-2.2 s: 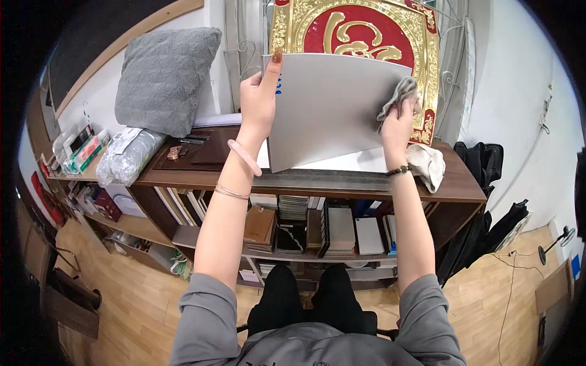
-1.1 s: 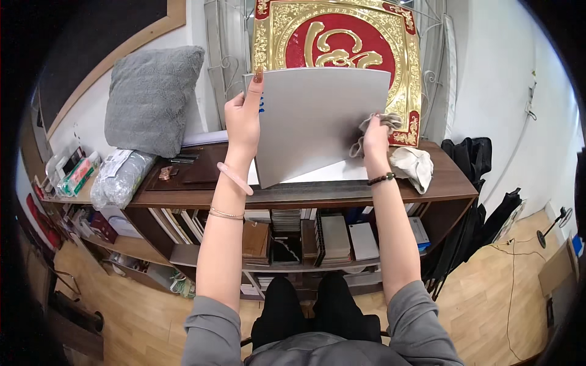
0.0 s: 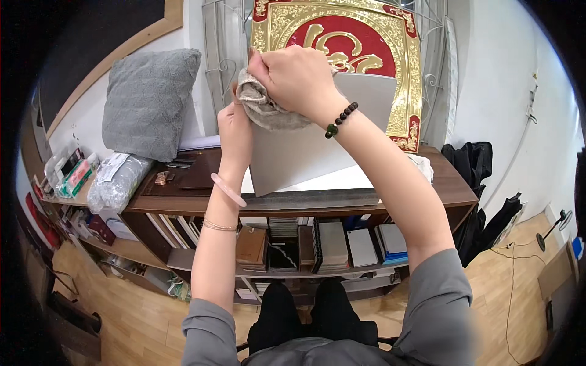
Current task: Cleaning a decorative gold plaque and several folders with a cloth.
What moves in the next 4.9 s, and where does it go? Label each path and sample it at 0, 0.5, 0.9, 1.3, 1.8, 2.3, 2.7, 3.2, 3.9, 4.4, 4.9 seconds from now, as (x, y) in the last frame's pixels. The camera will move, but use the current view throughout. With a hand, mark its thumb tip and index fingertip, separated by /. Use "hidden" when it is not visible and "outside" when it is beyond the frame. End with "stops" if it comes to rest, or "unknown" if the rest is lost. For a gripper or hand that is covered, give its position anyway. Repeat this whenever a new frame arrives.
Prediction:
thin stack of silver metal sheets: (317, 132) (313, 129) (340, 125) (311, 128) (311, 125) (313, 116) (316, 117) (315, 113) (302, 115) (319, 121) (329, 129)
gray cleaning cloth: (267, 104) (371, 83) (443, 104) (374, 94) (382, 103) (391, 102) (392, 103) (390, 99) (380, 95) (393, 105) (417, 132)
left hand: (233, 86)/(258, 109) (235, 85)/(257, 111) (248, 77)/(269, 104) (234, 84)/(256, 108) (236, 82)/(254, 94) unknown
right hand: (255, 63)/(274, 76) (365, 52)/(367, 68) (430, 96)/(437, 94) (365, 65)/(381, 54) (378, 75)/(378, 70) (392, 76)/(390, 73) (392, 74)/(392, 75) (391, 73)/(390, 72) (385, 71)/(382, 67) (387, 83)/(390, 77) (428, 110)/(420, 105)

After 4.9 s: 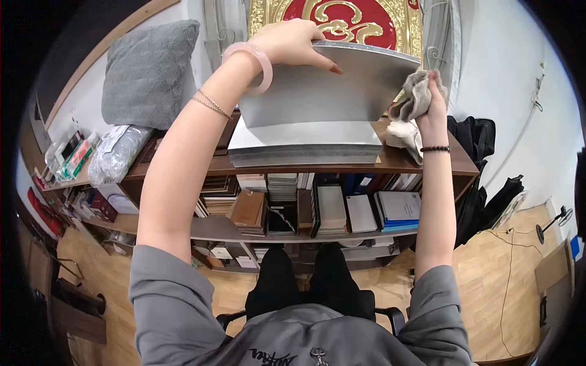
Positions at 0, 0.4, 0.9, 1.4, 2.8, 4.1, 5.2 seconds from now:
thin stack of silver metal sheets: (322, 87) (258, 90) (254, 226) (319, 261) (317, 260) stops
gray cleaning cloth: (415, 96) (406, 202) (356, 271) (360, 289) (323, 225) (321, 228) (313, 262)
left hand: (335, 74)/(314, 53) (230, 141)/(214, 132) (212, 285)/(210, 278) (296, 260)/(299, 262) (286, 274)/(291, 280) (281, 272)/(287, 284) (279, 272)/(286, 282)
right hand: (425, 75)/(418, 70) (424, 183)/(420, 167) (357, 256)/(348, 244) (349, 280)/(354, 269) (317, 247)/(313, 229) (322, 250)/(313, 236) (406, 156)/(423, 141)

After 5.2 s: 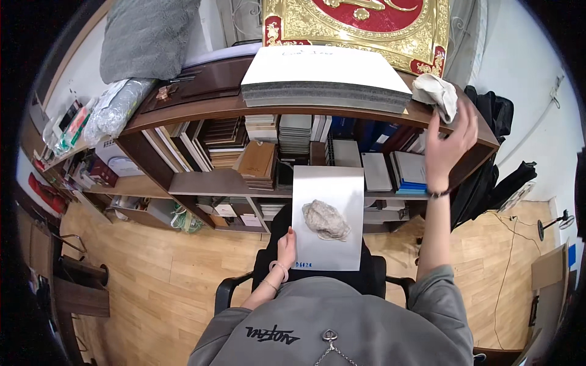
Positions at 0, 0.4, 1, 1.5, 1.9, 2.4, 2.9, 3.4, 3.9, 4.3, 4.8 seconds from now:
gray cleaning cloth: (325, 221) (325, 221) (320, 215) (313, 234) (346, 182) (337, 201) (297, 246) (345, 263) (325, 228) (343, 181) (343, 179)
white cloth: (436, 94) (417, 52) (354, 63) stops
left hand: (289, 228)/(295, 239) (291, 228)/(297, 239) (291, 228)/(300, 236) (292, 228)/(298, 240) (289, 228)/(296, 241) (286, 229)/(299, 238) (282, 223)/(303, 229) (296, 226)/(304, 234) stops
right hand: (439, 113)/(458, 101) (429, 57)/(436, 45) (318, 233)/(314, 220) (316, 247)/(310, 231) (352, 197)/(349, 177) (344, 215)/(341, 196) (303, 257)/(294, 244) (357, 270)/(348, 262) (333, 239)/(325, 226) (343, 206)/(338, 190) (341, 196)/(342, 177)

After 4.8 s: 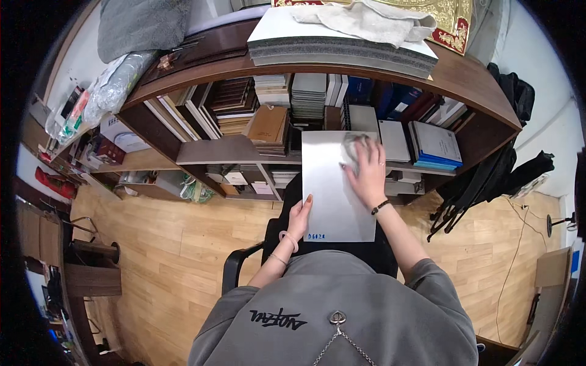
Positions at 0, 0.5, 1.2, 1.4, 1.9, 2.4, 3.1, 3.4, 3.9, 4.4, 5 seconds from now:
thin stack of silver metal sheets: (340, 187) (339, 176) (339, 176) (339, 176) (338, 184) (337, 186) (337, 186) (337, 188) (343, 184) (319, 170) (295, 171)
gray cleaning cloth: (357, 146) (343, 203) (339, 209) (328, 213) (342, 196) (343, 167) (336, 165) (339, 186) (395, 173) (390, 136) (378, 209)
left hand: (309, 198)/(314, 204) (337, 192)/(330, 174) (312, 181)/(329, 178) (318, 189)/(323, 175) (313, 193)/(299, 178) (298, 196)/(303, 190) (295, 195)/(303, 192) (304, 177)/(314, 180) (320, 190)/(317, 184) (283, 197)/(281, 183) (253, 193)/(253, 176)
right hand: (355, 164)/(357, 144) (352, 192)/(345, 184) (373, 187)/(356, 170) (356, 195)/(340, 189) (341, 208)/(349, 185) (326, 188)/(322, 170) (328, 185)/(322, 166) (328, 209)/(323, 192) (395, 186)/(402, 163) (376, 161)/(392, 119) (362, 228)/(360, 195)

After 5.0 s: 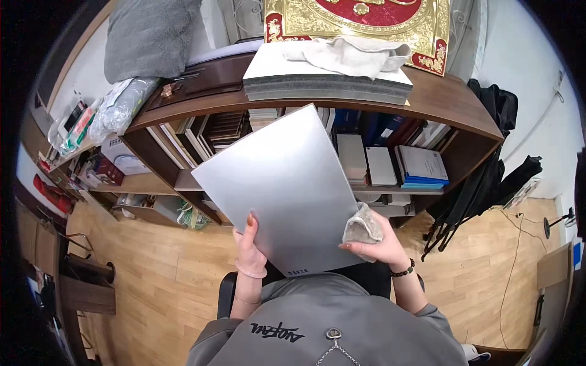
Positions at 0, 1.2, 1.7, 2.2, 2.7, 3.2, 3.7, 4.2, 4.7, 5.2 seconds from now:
thin stack of silver metal sheets: (286, 197) (328, 209) (335, 218) (335, 220) (335, 220) (336, 221) (336, 221) (331, 224) (379, 215) (530, 128)
gray cleaning cloth: (363, 229) (375, 222) (372, 233) (365, 199) (366, 194) (369, 201) (371, 216) (369, 221) (409, 247) (507, 192)
left hand: (248, 218)/(248, 203) (282, 224)/(297, 210) (297, 227)/(306, 222) (290, 213)/(303, 217) (281, 215)/(301, 218) (284, 213)/(304, 217) (284, 210)/(304, 215) (296, 227)/(304, 223) (336, 227)/(360, 211) (463, 186)/(483, 139)
right hand: (349, 247)/(346, 217) (374, 231)/(366, 221) (373, 241)/(368, 229) (352, 202)/(369, 188) (351, 204)/(363, 185) (349, 210)/(354, 192) (357, 228)/(365, 208) (360, 231)/(368, 212) (392, 260)/(396, 238) (519, 164)/(522, 154)

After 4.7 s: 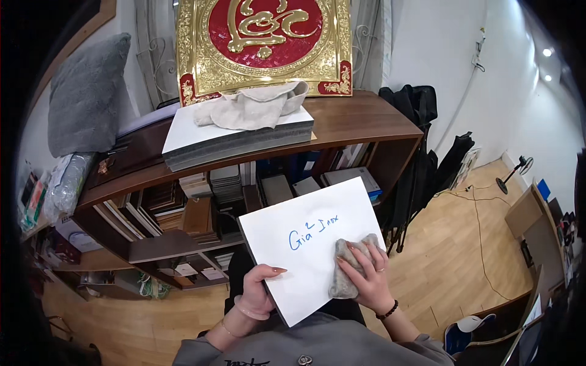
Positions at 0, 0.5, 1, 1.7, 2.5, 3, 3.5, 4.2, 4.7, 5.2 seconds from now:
thin stack of silver metal sheets: (313, 247) (444, 118) (376, 131) (363, 114) (361, 116) (357, 114) stops
gray cleaning cloth: (353, 265) (434, 184) (389, 168) (399, 151) (389, 149) (390, 146) (391, 147) (391, 144) (384, 146) (311, 135)
white cloth: (253, 107) (253, 107) (253, 107) (253, 107) (253, 107) (253, 107) (255, 106) (104, 160) stops
left hand: (274, 270)/(295, 249) (384, 197)/(392, 148) (363, 171)/(362, 147) (343, 141)/(335, 120) (344, 141)/(333, 121) (354, 155)/(351, 132) (262, 117)/(266, 101) (181, 124)/(169, 111) (194, 137)/(168, 120) (191, 157)/(172, 137)
right hand: (342, 282)/(338, 262) (439, 154)/(441, 143) (399, 143)/(392, 138) (399, 151)/(410, 126) (391, 151)/(397, 124) (392, 150)/(394, 120) (390, 148)/(395, 120) (394, 149)/(396, 120) (383, 145)/(391, 120) (308, 138)/(305, 114)

